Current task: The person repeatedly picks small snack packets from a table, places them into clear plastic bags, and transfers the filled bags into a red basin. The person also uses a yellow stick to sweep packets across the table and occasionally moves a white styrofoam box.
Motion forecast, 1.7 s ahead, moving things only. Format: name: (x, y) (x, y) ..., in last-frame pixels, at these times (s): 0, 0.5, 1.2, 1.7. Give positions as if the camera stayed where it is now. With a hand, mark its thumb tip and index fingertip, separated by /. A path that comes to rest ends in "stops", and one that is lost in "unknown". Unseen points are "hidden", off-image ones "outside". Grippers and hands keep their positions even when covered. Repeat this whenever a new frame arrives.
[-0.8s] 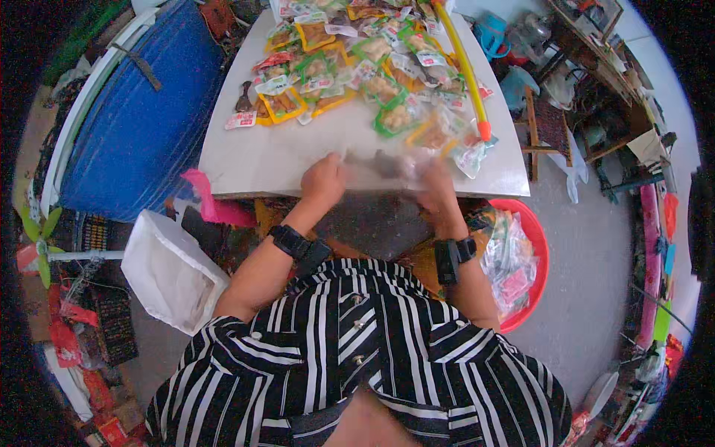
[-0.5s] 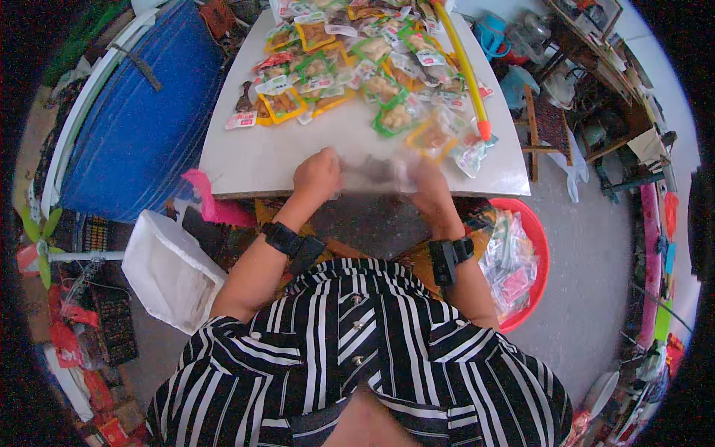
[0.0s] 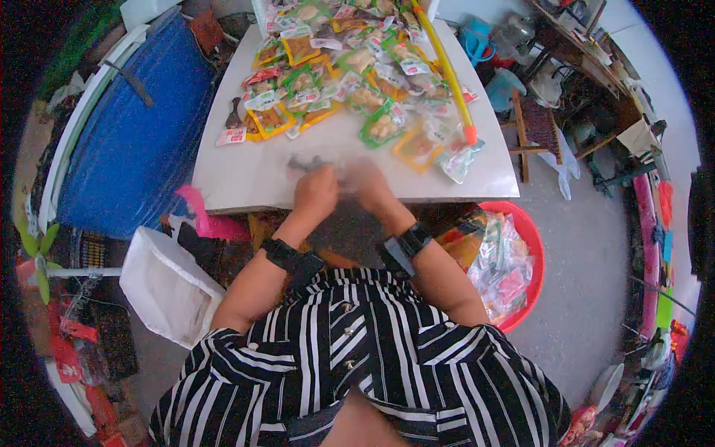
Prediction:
clear plastic bag with a dark snack packet: (316, 170) (296, 168) (297, 176) (296, 175)
left hand: (334, 178)/(333, 170) (332, 181)/(331, 171) (232, 140)/(229, 136) (235, 144)/(232, 124)

